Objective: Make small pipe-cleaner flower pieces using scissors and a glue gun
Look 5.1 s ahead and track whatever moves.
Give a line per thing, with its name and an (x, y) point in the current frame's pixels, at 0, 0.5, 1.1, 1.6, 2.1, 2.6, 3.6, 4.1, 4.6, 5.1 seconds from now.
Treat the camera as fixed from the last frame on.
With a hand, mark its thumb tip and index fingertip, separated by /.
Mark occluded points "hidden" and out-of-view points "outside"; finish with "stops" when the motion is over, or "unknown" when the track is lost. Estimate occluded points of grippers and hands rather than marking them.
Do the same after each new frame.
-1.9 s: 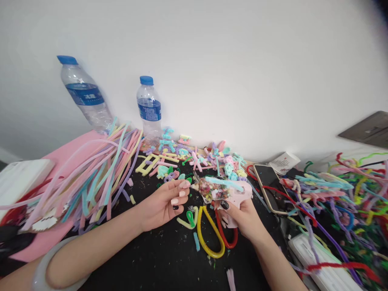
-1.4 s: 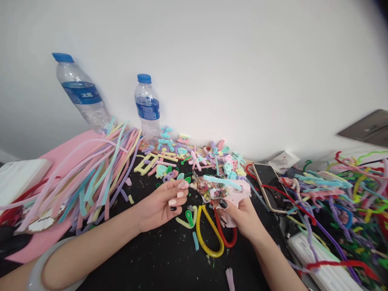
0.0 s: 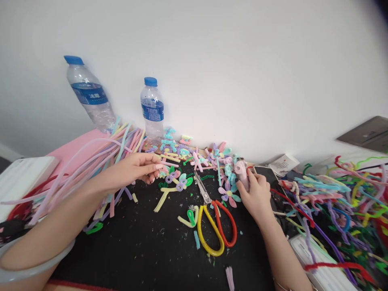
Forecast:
small pink pipe-cleaner coil: (164, 169) (163, 175) (162, 182) (160, 180) (159, 184) (163, 191) stops
yellow T-shaped pipe-cleaner piece: (165, 194) (165, 194) (165, 194) (164, 195) (169, 199) (170, 199) (170, 199) (170, 202) (169, 204) (171, 199)
right hand: (240, 180)/(246, 170) (218, 191)/(213, 186) (197, 201)/(190, 199) (167, 208)/(162, 199) (167, 213)/(165, 210) (167, 212)/(164, 210) (168, 213)/(164, 209) (167, 212)/(164, 197) (166, 213)/(162, 197) (167, 214)/(164, 202)

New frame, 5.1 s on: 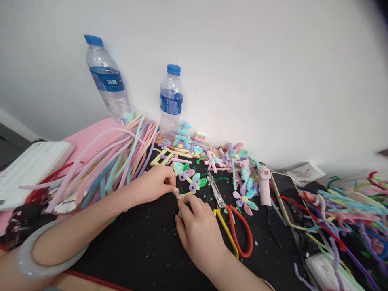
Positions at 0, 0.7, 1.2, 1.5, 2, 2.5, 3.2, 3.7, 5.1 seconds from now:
small pink pipe-cleaner coil: (176, 192) (176, 192) (177, 191) (176, 192) (178, 194) (178, 193) (180, 198) (202, 187) hidden
yellow T-shaped pipe-cleaner piece: (183, 198) (183, 198) (183, 199) (182, 202) (182, 205) (182, 204) (183, 205) (195, 202) (206, 207)
left hand: (178, 187)/(172, 192) (178, 189)/(175, 190) (176, 187)/(178, 190) (176, 182)/(175, 182) (176, 197)/(178, 190) (177, 197)/(182, 188) (178, 197)/(181, 188) (200, 198)/(200, 181) (208, 204)/(206, 205)
right hand: (180, 215)/(177, 201) (181, 216)/(177, 201) (181, 215)/(177, 202) (185, 212)/(180, 197) (187, 208)/(187, 199) (187, 202)/(184, 194) (188, 201)/(184, 196) (205, 194)/(204, 199) (217, 194)/(214, 201)

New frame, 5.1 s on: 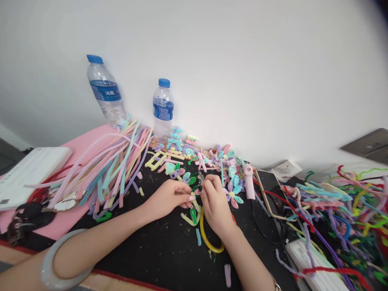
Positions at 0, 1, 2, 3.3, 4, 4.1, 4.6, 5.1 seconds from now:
yellow T-shaped pipe-cleaner piece: (195, 200) (196, 204) (194, 191) (173, 191) (161, 192) stops
left hand: (196, 197)/(195, 199) (197, 196)/(193, 201) (191, 182)/(191, 188) (175, 177)/(173, 177) (161, 169)/(153, 179) (160, 161)/(158, 166) (191, 205)/(191, 203) (159, 159)/(157, 171)
right hand: (204, 188)/(201, 194) (203, 190)/(200, 197) (206, 188)/(205, 195) (210, 185)/(203, 188) (209, 189)/(203, 194) (211, 190)/(204, 189) (189, 234)/(188, 191) (219, 191)/(213, 182)

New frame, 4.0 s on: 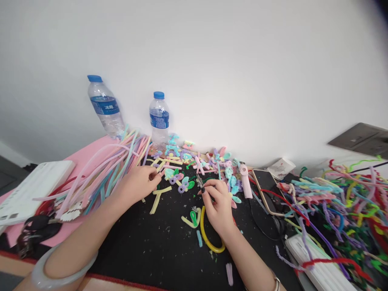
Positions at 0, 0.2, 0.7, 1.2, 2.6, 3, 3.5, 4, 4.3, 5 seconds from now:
left hand: (160, 175)/(153, 184) (159, 167)/(157, 172) (190, 207)/(190, 205) (157, 166)/(156, 177) (133, 148)/(168, 152) (135, 150)/(165, 156) (144, 153)/(158, 159) (186, 193)/(190, 192) (182, 186)/(185, 186) (173, 175)/(176, 176)
right hand: (206, 190)/(201, 196) (208, 191)/(202, 191) (188, 234)/(185, 193) (215, 191)/(209, 183) (222, 177)/(217, 169) (204, 166)/(201, 163) (213, 165)/(212, 163) (220, 182)/(214, 179) (216, 166)/(210, 165) (219, 165)/(213, 167)

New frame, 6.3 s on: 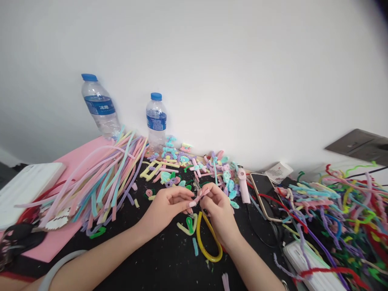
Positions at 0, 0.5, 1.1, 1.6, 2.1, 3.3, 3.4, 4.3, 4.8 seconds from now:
short pink pipe-cleaner strip: (201, 196) (204, 201) (206, 213) (202, 221) (200, 214) (200, 225) (201, 224) (206, 221) (206, 221)
left hand: (194, 201)/(194, 196) (201, 197)/(201, 198) (207, 210)/(200, 221) (209, 212)/(202, 223) (202, 203)/(199, 212) (208, 219)/(200, 227) (207, 218)/(200, 226) (208, 215)/(203, 227) (210, 221)/(203, 230)
right hand: (203, 198)/(203, 195) (208, 206)/(206, 210) (213, 213)/(213, 223) (213, 211)/(213, 222) (208, 216)/(204, 221) (209, 216)/(209, 227) stops

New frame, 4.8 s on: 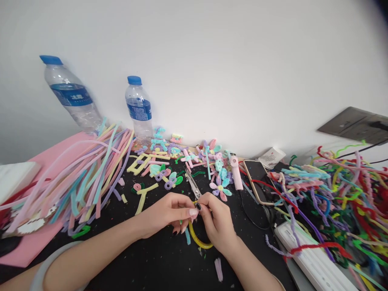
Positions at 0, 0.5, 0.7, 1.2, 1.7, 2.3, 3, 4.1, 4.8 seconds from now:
left hand: (199, 210)/(193, 219) (197, 205)/(195, 216) (194, 205)/(195, 215) (195, 204)/(192, 213) (195, 216)/(191, 223) (196, 214)/(191, 223) (196, 215)/(185, 223) (194, 205)/(196, 209) (191, 202)/(194, 209)

